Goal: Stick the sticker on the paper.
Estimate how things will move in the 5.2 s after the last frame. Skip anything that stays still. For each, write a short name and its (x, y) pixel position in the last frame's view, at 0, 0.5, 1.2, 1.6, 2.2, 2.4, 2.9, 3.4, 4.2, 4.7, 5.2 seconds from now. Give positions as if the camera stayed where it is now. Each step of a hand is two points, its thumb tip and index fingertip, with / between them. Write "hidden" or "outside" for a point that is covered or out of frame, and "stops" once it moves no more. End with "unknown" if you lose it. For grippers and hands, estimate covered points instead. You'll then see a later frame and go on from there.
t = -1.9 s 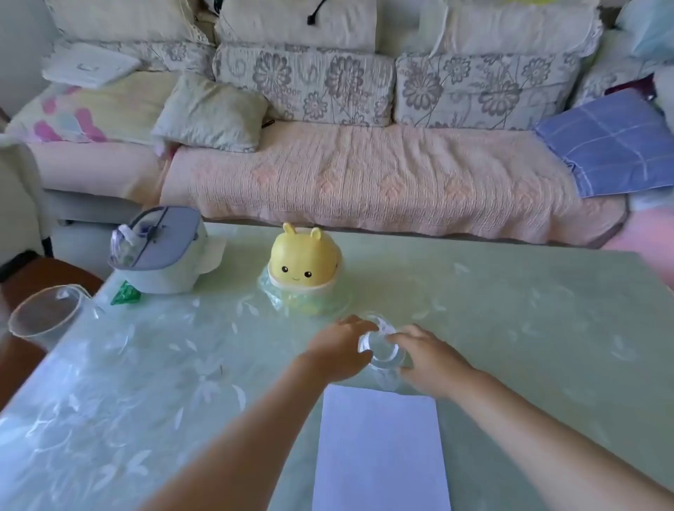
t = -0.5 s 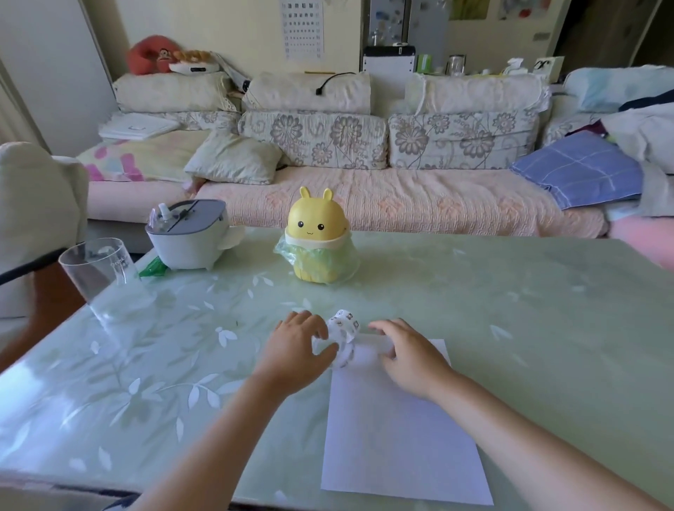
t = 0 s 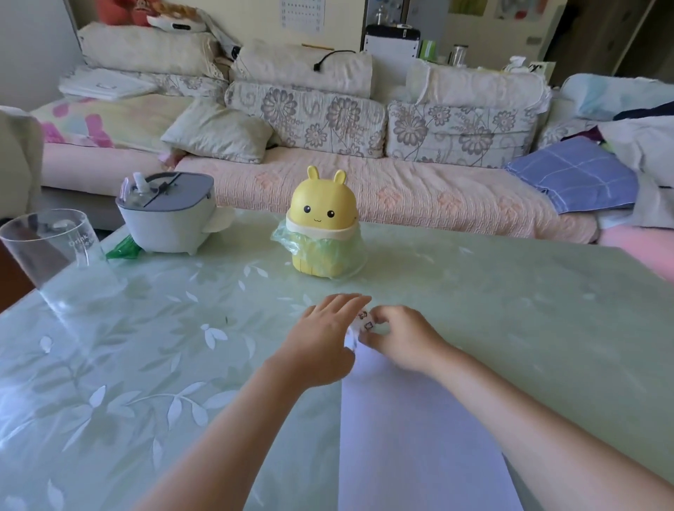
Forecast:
curled strip of cartoon stickers: (361, 325) (364, 352) (364, 317) (340, 335) (353, 315) (354, 317) (336, 336) (360, 326) (349, 355) (347, 356) (342, 355)
left hand: (346, 343)/(369, 293) (368, 331)/(364, 328) (330, 298)/(315, 307) (319, 309)/(308, 327) (359, 318)/(358, 316) (361, 315)/(350, 319) (329, 323)/(337, 323) (360, 327)/(347, 342) (369, 330)/(366, 329) (370, 329)/(368, 330) (346, 326)/(353, 329)
right hand: (359, 333)/(362, 329) (379, 350)/(384, 347) (392, 314)/(397, 316) (385, 314)/(368, 290) (352, 328)/(352, 317) (364, 325)/(370, 335) (363, 337)/(366, 312) (388, 386)/(373, 352) (374, 318)/(372, 310) (368, 325)/(361, 323) (380, 309)/(374, 312)

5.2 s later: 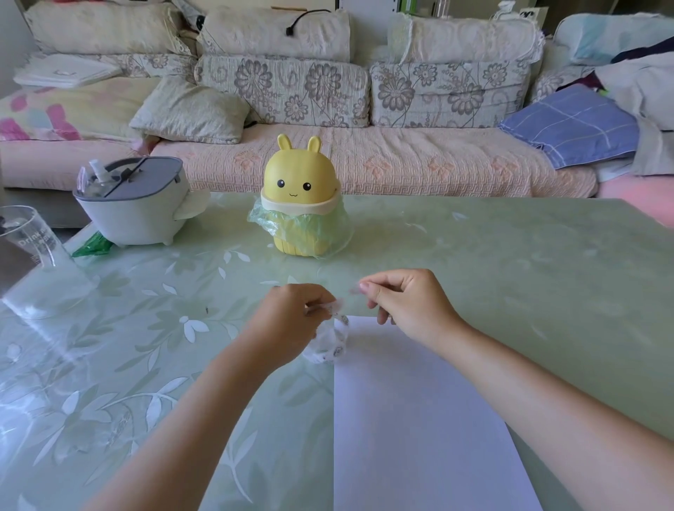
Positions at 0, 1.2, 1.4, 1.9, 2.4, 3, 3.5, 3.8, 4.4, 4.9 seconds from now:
curled strip of cartoon stickers: (327, 337) (256, 319) (256, 319) (256, 319) (256, 319) (256, 319) (256, 319) (275, 343) (277, 350) (288, 362)
small round cartoon sticker: (357, 290) (343, 319) (342, 322) (341, 322) (345, 323) hidden hidden hidden hidden (336, 331)
left hand: (330, 306)/(337, 309) (335, 352)/(346, 325) (334, 353)/(345, 325) (336, 346)/(342, 320) (341, 340)/(343, 311) (348, 351)/(345, 315) (259, 308)/(256, 291) (275, 297)/(270, 308) (274, 300)/(283, 297) (300, 309)/(304, 314)
right hand: (365, 285)/(357, 288) (344, 314)/(344, 317) (342, 314)/(342, 319) (339, 318)/(340, 322) (365, 326)/(345, 317) (359, 336)/(337, 319) (321, 325)/(305, 313) (317, 311)/(306, 296) (313, 302)/(297, 287) (318, 290)/(320, 279)

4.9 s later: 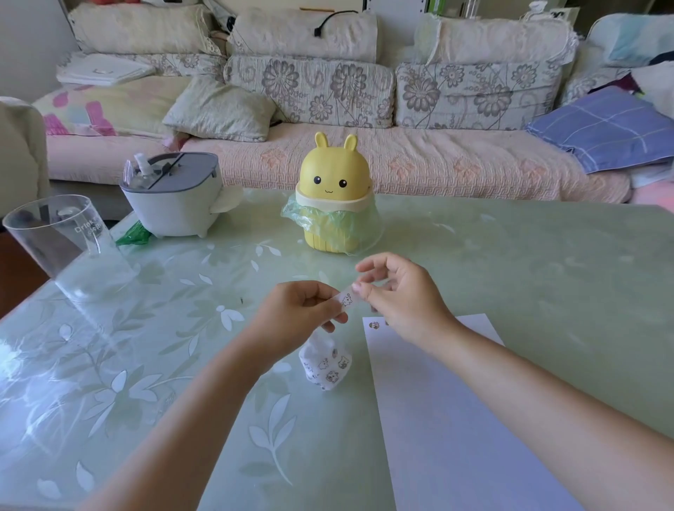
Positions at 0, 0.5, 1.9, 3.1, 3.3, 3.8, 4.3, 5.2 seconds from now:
curled strip of cartoon stickers: (326, 353) (336, 347) (369, 388) (369, 388) (369, 388) (369, 388) (369, 388) (368, 369)
small round cartoon sticker: hidden hidden (389, 310) (388, 322) (387, 323) hidden hidden hidden
left hand: (340, 301)/(343, 306) (348, 282)/(356, 299) (322, 294)/(328, 282) (388, 345)/(389, 325) (390, 345)/(391, 319) (398, 343)/(392, 317) (403, 341)/(397, 335) (375, 331)/(347, 343)
right hand: (356, 284)/(359, 273) (350, 299)/(354, 293) (391, 306)/(393, 310) (394, 321)/(390, 325) (392, 321)/(389, 326) (408, 334)/(387, 325) (409, 340)/(385, 321) (374, 333)/(378, 333)

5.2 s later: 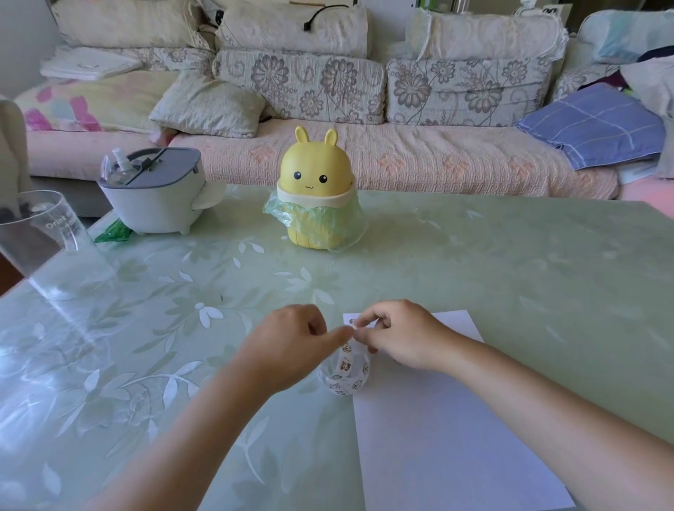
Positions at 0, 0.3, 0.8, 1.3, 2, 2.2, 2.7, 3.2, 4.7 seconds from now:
curled strip of cartoon stickers: (345, 366) (334, 367) (325, 359) (326, 359) (330, 356) stops
small round cartoon sticker: hidden hidden hidden hidden hidden hidden (386, 306) (386, 313) (385, 320)
left hand: (350, 328)/(323, 340) (329, 336)/(325, 335) (328, 326)/(333, 315) (326, 302)/(333, 319) (322, 300)/(328, 316) (321, 298)/(329, 314) (305, 293)/(295, 273) (375, 344)/(384, 324) (384, 341)/(382, 315)
right hand: (351, 329)/(356, 329) (342, 340)/(340, 326) (339, 306)/(342, 292) (330, 313)/(332, 309) (334, 306)/(331, 309) (336, 307)/(335, 311) (388, 302)/(390, 307) (387, 307)/(390, 312) (392, 310)/(387, 300)

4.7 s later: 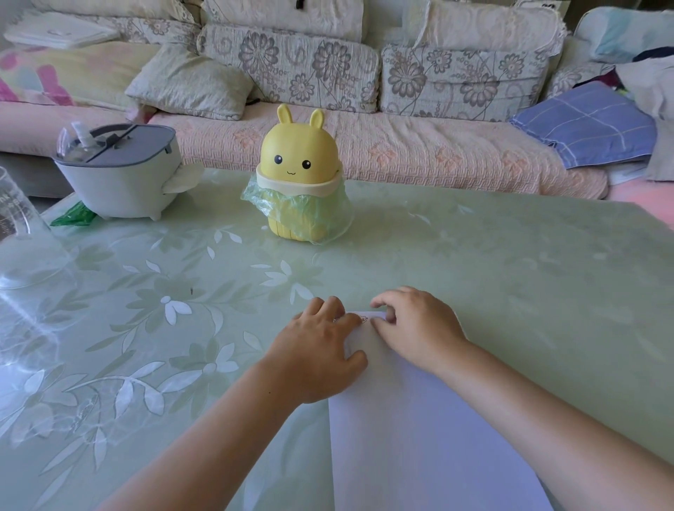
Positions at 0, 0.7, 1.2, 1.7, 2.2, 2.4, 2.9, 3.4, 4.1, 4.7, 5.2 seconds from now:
curled strip of cartoon stickers: (312, 357) (312, 357) (312, 357) (326, 367) (325, 355) (323, 354) (322, 353) (322, 353) (330, 369) hidden hidden
left hand: (365, 343)/(364, 314) (378, 353)/(374, 317) (307, 296)/(326, 288) (328, 337)/(317, 334) (328, 318)/(316, 328) (310, 298)/(322, 315) (306, 297)/(317, 311) (305, 300)/(313, 311) (355, 298)/(361, 297) (379, 351)/(379, 324) (377, 344)/(379, 317)
right hand: (375, 310)/(371, 298) (380, 333)/(360, 317) (365, 313)/(354, 311) (322, 327)/(325, 327) (332, 298)/(332, 285) (319, 298)/(323, 292) (311, 316)/(307, 305) (313, 315)/(311, 313) (375, 313)/(382, 302) (380, 313)/(380, 318) (383, 315)/(375, 316)

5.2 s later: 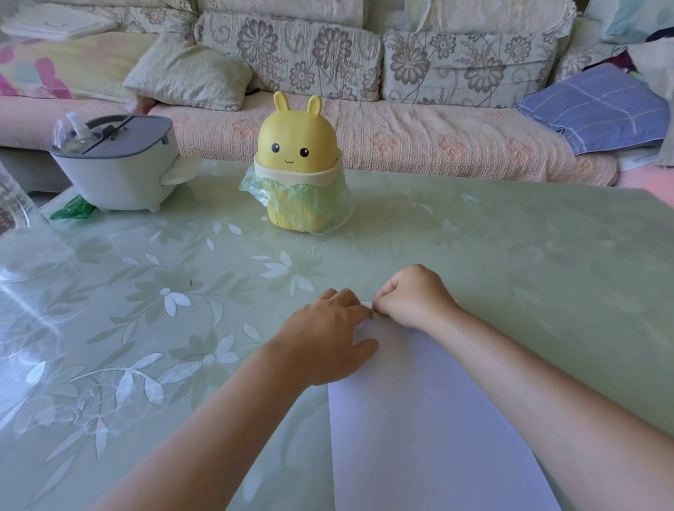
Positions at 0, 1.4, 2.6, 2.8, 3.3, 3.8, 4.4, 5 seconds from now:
curled strip of cartoon stickers: hidden hidden (336, 357) (329, 341) (337, 342) (345, 343) (352, 338) (349, 339)
left hand: (378, 335)/(380, 307) (394, 328)/(391, 311) (339, 340)/(324, 336) (329, 311)/(318, 323) (351, 294)/(350, 314) (348, 288)/(354, 303) (345, 291)/(355, 300) (338, 290)/(345, 307)
right hand: (384, 305)/(376, 306) (392, 322)/(372, 307) (336, 319)/(336, 318) (345, 296)/(344, 305) (357, 288)/(354, 305) (355, 294)/(363, 282) (361, 302)/(352, 293) (376, 293)/(378, 295)

